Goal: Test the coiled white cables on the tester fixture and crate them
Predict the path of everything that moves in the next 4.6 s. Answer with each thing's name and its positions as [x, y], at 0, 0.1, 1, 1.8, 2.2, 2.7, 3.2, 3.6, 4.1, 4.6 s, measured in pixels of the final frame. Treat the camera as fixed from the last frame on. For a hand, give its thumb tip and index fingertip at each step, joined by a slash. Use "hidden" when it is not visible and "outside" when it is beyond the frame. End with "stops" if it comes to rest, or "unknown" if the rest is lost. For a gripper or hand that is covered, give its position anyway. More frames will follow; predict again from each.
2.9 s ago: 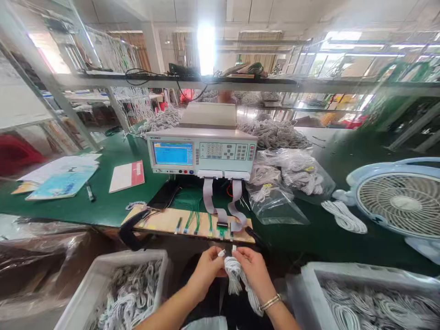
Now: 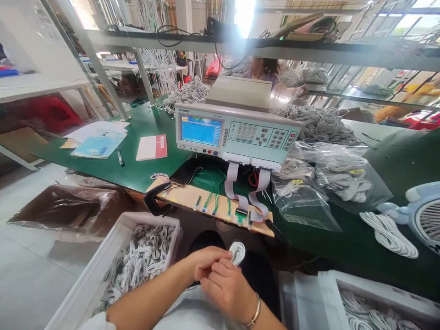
coiled white cable: [236, 254] [228, 256] [239, 275] [249, 259] [249, 253] [247, 252] [246, 251] [245, 247] [229, 262] hidden
left hand: [228, 253]/[228, 264] [234, 245]/[236, 251] [248, 267]/[248, 262] [245, 244]/[240, 240] [237, 236]/[237, 235] [242, 231]/[239, 236] [239, 221]/[246, 230] [241, 220]/[245, 229] [236, 273]/[234, 254] unknown
right hand: [210, 281]/[205, 283] [231, 260]/[225, 257] [252, 258]/[251, 256] [252, 243]/[249, 239] [253, 234]/[246, 230] [251, 245]/[248, 238] [249, 232]/[242, 235] [246, 227]/[240, 233] [245, 263]/[242, 269] outside

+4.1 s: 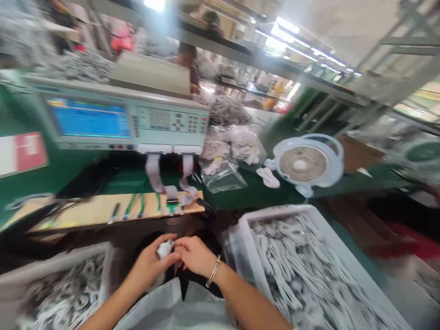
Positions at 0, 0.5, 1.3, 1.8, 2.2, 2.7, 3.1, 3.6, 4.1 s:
coiled white cable: hidden hidden [230, 247] [169, 256] [175, 241] [185, 255] [182, 255] [185, 234] [185, 232]
coiled white cable: hidden hidden [250, 254] [199, 262] [197, 264] [199, 268] [219, 257] [204, 247] [204, 241]
right hand: [180, 242]/[180, 248] [280, 261]/[276, 244] [249, 258]/[242, 244] [188, 230]/[186, 237] [182, 237]/[181, 229] [190, 239]/[186, 232] [187, 243]/[180, 238] [185, 220]/[184, 221] [183, 217]/[182, 217]

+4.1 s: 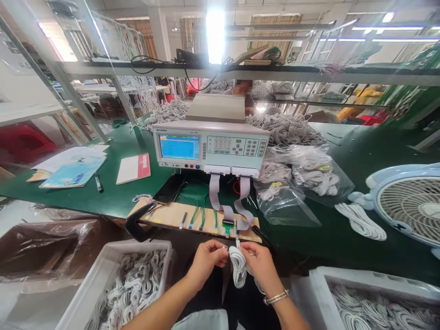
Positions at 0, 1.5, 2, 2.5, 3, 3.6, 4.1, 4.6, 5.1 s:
coiled white cable: [238, 266] [233, 259] [234, 260] [228, 269] hidden hidden hidden hidden hidden
coiled white cable: [260, 287] [255, 291] [248, 270] [237, 277] [227, 283] [220, 270] [231, 277] [236, 267] [237, 267]
left hand: [227, 250]/[226, 251] [228, 243]/[228, 249] [224, 231]/[234, 240] [227, 240]/[235, 243] unknown
right hand: [237, 247]/[235, 246] [238, 255]/[237, 250] [235, 242]/[230, 245] [233, 252]/[232, 263] [223, 253]/[217, 258] [231, 257]/[233, 254] [234, 264]/[233, 259] [236, 249]/[236, 252] [236, 246]/[237, 252]

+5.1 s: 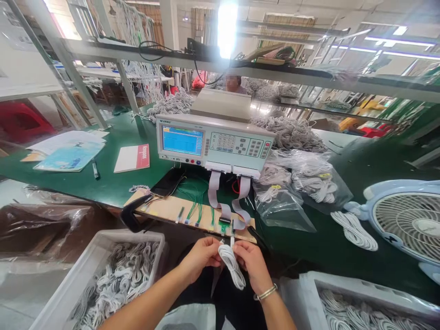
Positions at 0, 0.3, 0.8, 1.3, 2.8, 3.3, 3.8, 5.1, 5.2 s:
coiled white cable: [232, 265] [229, 263] [228, 260] [229, 255] hidden hidden hidden hidden hidden
coiled white cable: hidden hidden hidden hidden hidden hidden [205, 242] [229, 283] [226, 281]
coiled white cable: hidden hidden hidden hidden hidden hidden [240, 291] [248, 328] [246, 325]
left hand: [224, 244]/[221, 249] [224, 242]/[220, 247] [223, 239]/[225, 244] [222, 231]/[226, 241] unknown
right hand: [232, 245]/[232, 250] [234, 248]/[231, 247] [236, 246]/[233, 244] [231, 239]/[225, 242] unknown

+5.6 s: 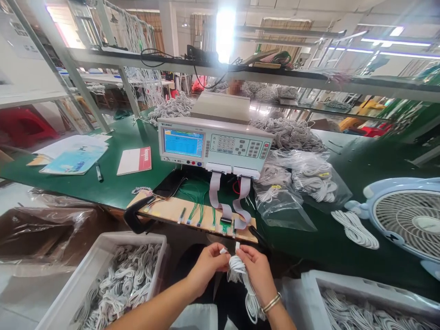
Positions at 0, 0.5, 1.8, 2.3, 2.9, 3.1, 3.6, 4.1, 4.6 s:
coiled white cable: [236, 268] [234, 262] [230, 264] [231, 262] [229, 259] [231, 260] [210, 269] hidden hidden
coiled white cable: [252, 303] [249, 291] [250, 305] [244, 299] [248, 289] [249, 295] [231, 300] [230, 260] [225, 280]
left hand: [230, 254]/[227, 255] [225, 244]/[223, 248] [224, 240]/[223, 247] [224, 240]/[226, 244] [221, 227]/[231, 239] [225, 230]/[230, 238] [218, 280]/[218, 261] [223, 262]/[220, 268] [233, 287]/[232, 260]
right hand: [238, 249]/[235, 248] [235, 245]/[232, 240] [235, 254]/[233, 250] [235, 248]/[230, 244] [232, 238]/[224, 239] [231, 239]/[227, 244] [217, 260]/[218, 275] [198, 297]/[190, 297] [236, 263]/[237, 253]

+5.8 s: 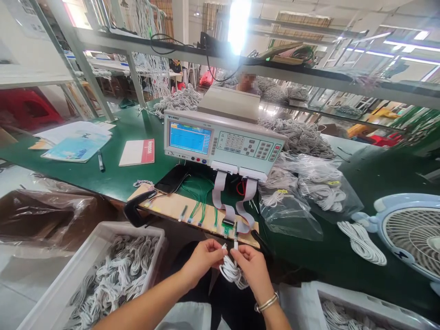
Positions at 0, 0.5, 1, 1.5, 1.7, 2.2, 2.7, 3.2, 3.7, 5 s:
coiled white cable: [232, 271] [232, 269] [231, 265] [227, 262] [226, 259] [224, 285] hidden hidden hidden hidden
coiled white cable: hidden hidden hidden hidden hidden hidden hidden [318, 317] [231, 293] [230, 299]
left hand: [227, 249]/[223, 253] [226, 246]/[223, 251] [227, 245]/[226, 248] [225, 239]/[231, 245] [223, 234]/[232, 244] [228, 255]/[234, 252] [181, 306]/[189, 291] [254, 321]/[259, 313] [235, 279]/[242, 287] [231, 272]/[237, 282]
right hand: [232, 249]/[232, 254] [236, 245]/[233, 250] [239, 253]/[235, 253] [235, 245]/[233, 253] [235, 244]/[232, 252] [228, 259]/[223, 273] outside outside [254, 281]/[248, 275] [242, 274]/[240, 276]

